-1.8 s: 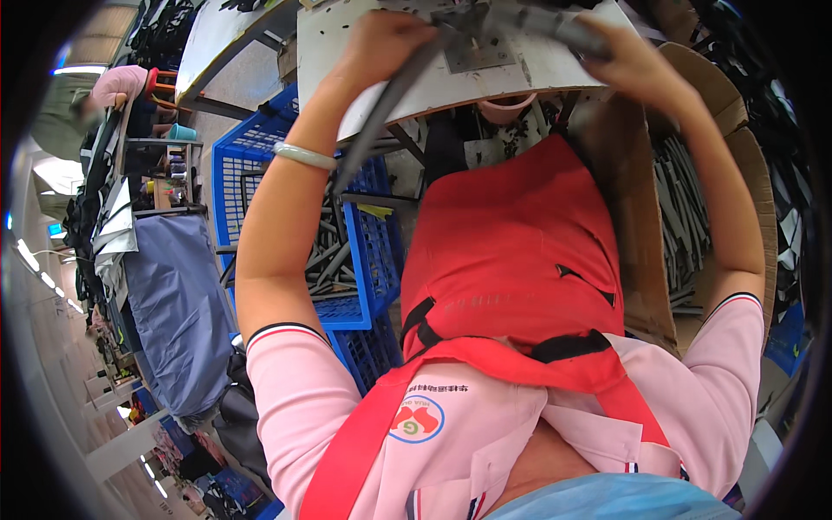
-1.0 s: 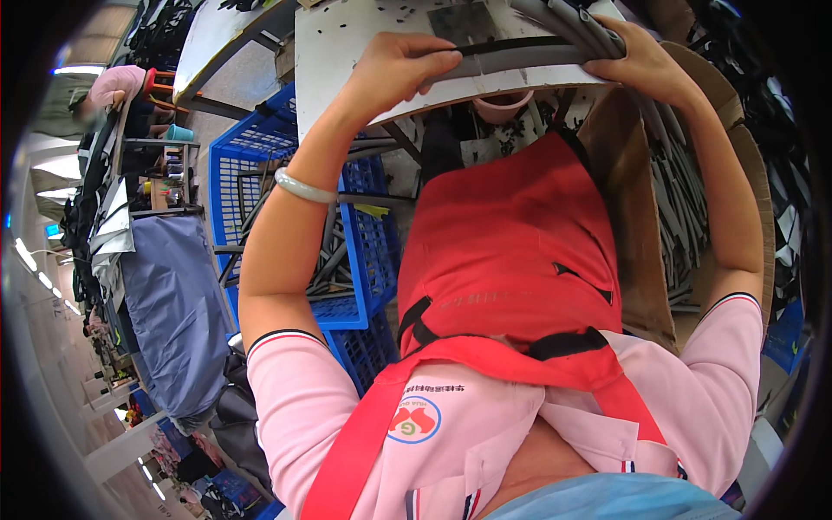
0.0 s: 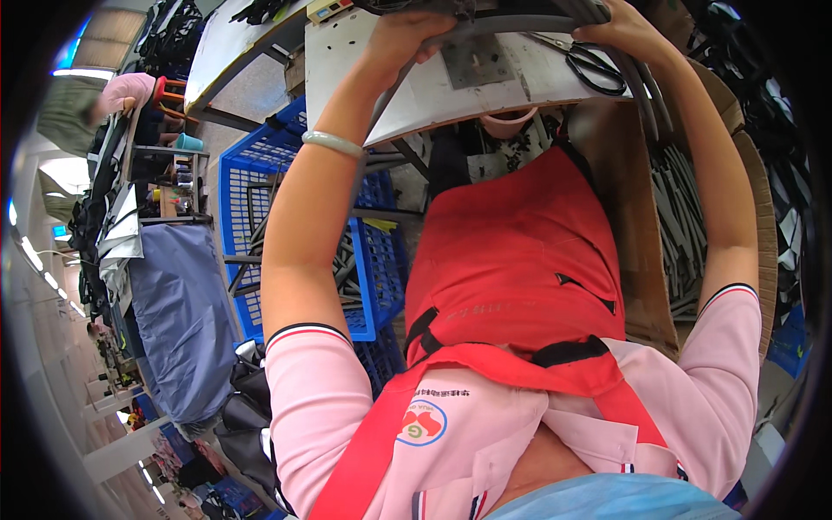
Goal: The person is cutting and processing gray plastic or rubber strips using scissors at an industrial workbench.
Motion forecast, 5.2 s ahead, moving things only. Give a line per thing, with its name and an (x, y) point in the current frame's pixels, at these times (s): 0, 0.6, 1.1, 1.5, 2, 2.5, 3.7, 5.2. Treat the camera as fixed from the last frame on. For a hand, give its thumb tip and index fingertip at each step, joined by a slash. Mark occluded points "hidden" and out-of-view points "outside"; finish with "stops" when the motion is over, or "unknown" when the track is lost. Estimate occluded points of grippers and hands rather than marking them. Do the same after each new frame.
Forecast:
bundle of gray strips: (601, 21) (535, 128) (609, 61) (602, 36) (601, 24) (669, 95) hidden hidden
bundle of gray strips: hidden hidden hidden hidden hidden (378, 65) (476, 119) (514, 149)
left hand: (438, 20)/(446, 25) (500, 66)/(506, 74) (450, 69)/(448, 71) (441, 44)/(441, 41) (430, 24)/(435, 25) (388, 36)/(395, 39) (476, 116)/(480, 124) (481, 159)/(474, 152)
right hand: (581, 36)/(577, 10) (514, 136)/(497, 117) (604, 81)/(594, 47) (596, 63)/(581, 36) (589, 38)/(575, 19) (635, 61)/(627, 36) (633, 201)/(631, 179) (540, 159)/(525, 135)

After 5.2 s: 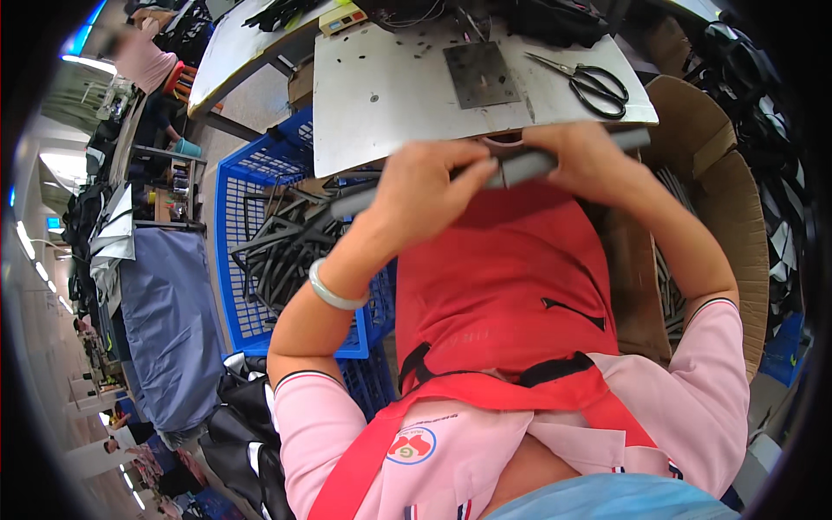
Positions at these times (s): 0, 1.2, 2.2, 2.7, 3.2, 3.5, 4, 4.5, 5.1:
bundle of gray strips: (520, 166) (521, 26) (566, 75) (561, 53) (553, 19) (520, 171) (566, 106) (595, 65) (580, 45)
left hand: (489, 175)/(481, 168) (454, 31)/(461, 35) (476, 83)/(471, 80) (476, 57)/(470, 57) (449, 39)/(453, 42) (527, 103)/(519, 101) (462, 142)/(458, 136) (472, 70)/(466, 70) (463, 54)/(456, 55)
right hand: (543, 177)/(530, 154) (529, 35)/(531, 17) (559, 87)/(557, 55) (556, 72)/(563, 47) (586, 44)/(573, 7) (478, 190)/(470, 180) (567, 131)/(563, 92) (584, 91)/(586, 39) (566, 73)/(572, 28)

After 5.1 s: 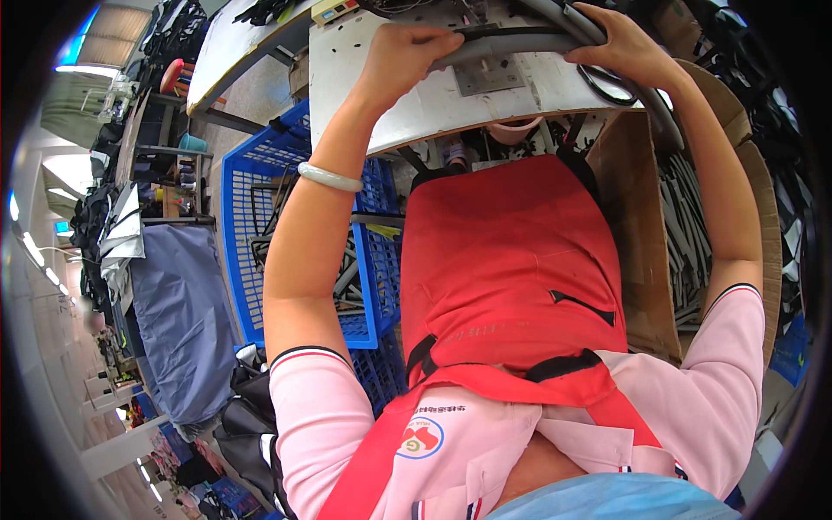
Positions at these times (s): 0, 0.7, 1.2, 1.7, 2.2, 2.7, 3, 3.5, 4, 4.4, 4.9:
bundle of gray strips: (588, 29) (592, 19) (595, 22) (550, 142) (592, 69) (587, 40) (586, 35) (586, 28) (592, 36) (544, 138) (621, 53)
left hand: (461, 41)/(455, 42) (456, 27)/(460, 30) (455, 25)/(458, 33) (486, 78)/(478, 74) (454, 102)/(459, 130) (438, 54)/(439, 56) (433, 42)/(436, 46) (431, 34)/(433, 39) (407, 57)/(410, 63) (490, 88)/(493, 102) (472, 70)/(472, 78)
right hand: (573, 59)/(578, 10) (565, 40)/outside (577, 42)/outside (531, 134)/(513, 113) (599, 98)/(595, 49) (591, 74)/(585, 19) (578, 60)/(585, 13) (573, 50)/(578, 3) (591, 69)/(594, 34) (511, 143)/(495, 124) (615, 76)/(601, 46)

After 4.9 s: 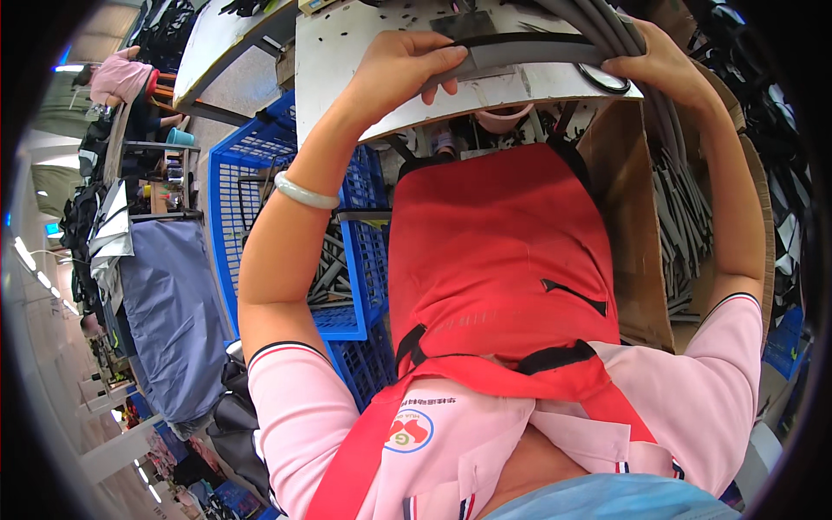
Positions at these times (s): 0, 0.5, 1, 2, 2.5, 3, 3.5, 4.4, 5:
bundle of gray strips: (618, 42) (616, 23) (626, 30) (636, 56) (628, 28) (625, 14) (650, 25) (678, 195) hidden
bundle of gray strips: hidden hidden hidden hidden hidden hidden (365, 63) (370, 91) (556, 246)
left hand: (464, 54)/(464, 63) (467, 22)/(469, 24) (422, 16)/(426, 18) (455, 58)/(450, 57) (441, 27)/(441, 27) (439, 14)/(441, 15) (404, 9)/(410, 14) (377, 76)/(368, 75) (600, 242)/(599, 234)
right hand: (611, 64)/(597, 35) (607, 49)/(605, 28) (607, 60)/(600, 38) (629, 81)/(624, 59) (620, 51)/(614, 34) (618, 34)/(607, 19) (636, 44)/(624, 22) (688, 202)/(701, 184) (519, 236)/(514, 207)

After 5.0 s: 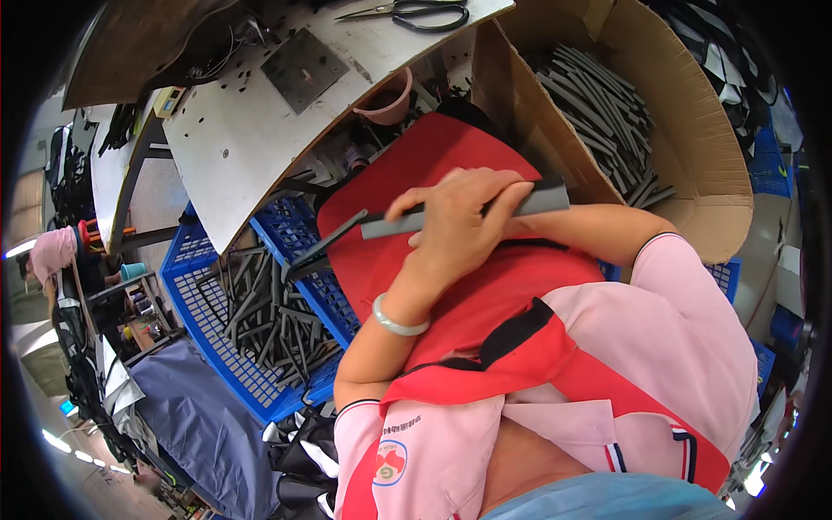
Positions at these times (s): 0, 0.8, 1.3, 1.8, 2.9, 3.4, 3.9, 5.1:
bundle of gray strips: (468, 211) (441, 216) (404, 124) (338, 25) (372, 115) (380, 48) (370, 16) (423, 137)
left hand: (510, 183)/(507, 175) (467, 173)/(472, 159) (373, 145)/(370, 134) (291, 60)/(289, 61) (353, 61)/(353, 71) (302, 103)/(298, 90) (294, 80)/(291, 72) (344, 82)/(339, 79)
right hand: (435, 218)/(415, 195) (473, 151)/(431, 124) (438, 103)/(420, 85) (347, 32)/(322, 10) (350, 200)/(338, 198) (391, 53)/(366, 31) (374, 28)/outside (412, 127)/(380, 129)

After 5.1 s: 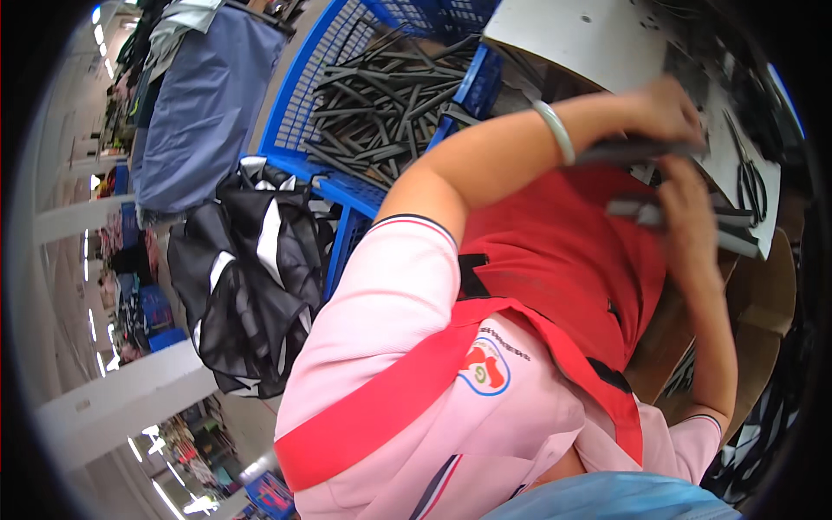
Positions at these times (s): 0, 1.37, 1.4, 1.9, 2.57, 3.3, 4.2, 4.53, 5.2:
bundle of gray strips: (676, 218) (745, 177) (747, 174) (758, 154) (755, 122) (709, 185) (774, 165) (776, 156) (781, 168)
left hand: (697, 137)/(691, 126) (703, 126)/(695, 123) (705, 122)/(696, 119) (713, 94)/(703, 90) (700, 58)/(695, 61) (691, 120)/(677, 126) (700, 74)/(691, 67) (694, 55)/(688, 55) (700, 62)/(692, 61)
right hand: (678, 205)/(673, 179) (738, 184)/(753, 157) (740, 180)/(755, 154) (749, 155)/(763, 130) (748, 135)/(761, 121) (671, 158)/(672, 140) (759, 172)/(780, 150) (760, 155)/(772, 136) (765, 167)/(779, 147)

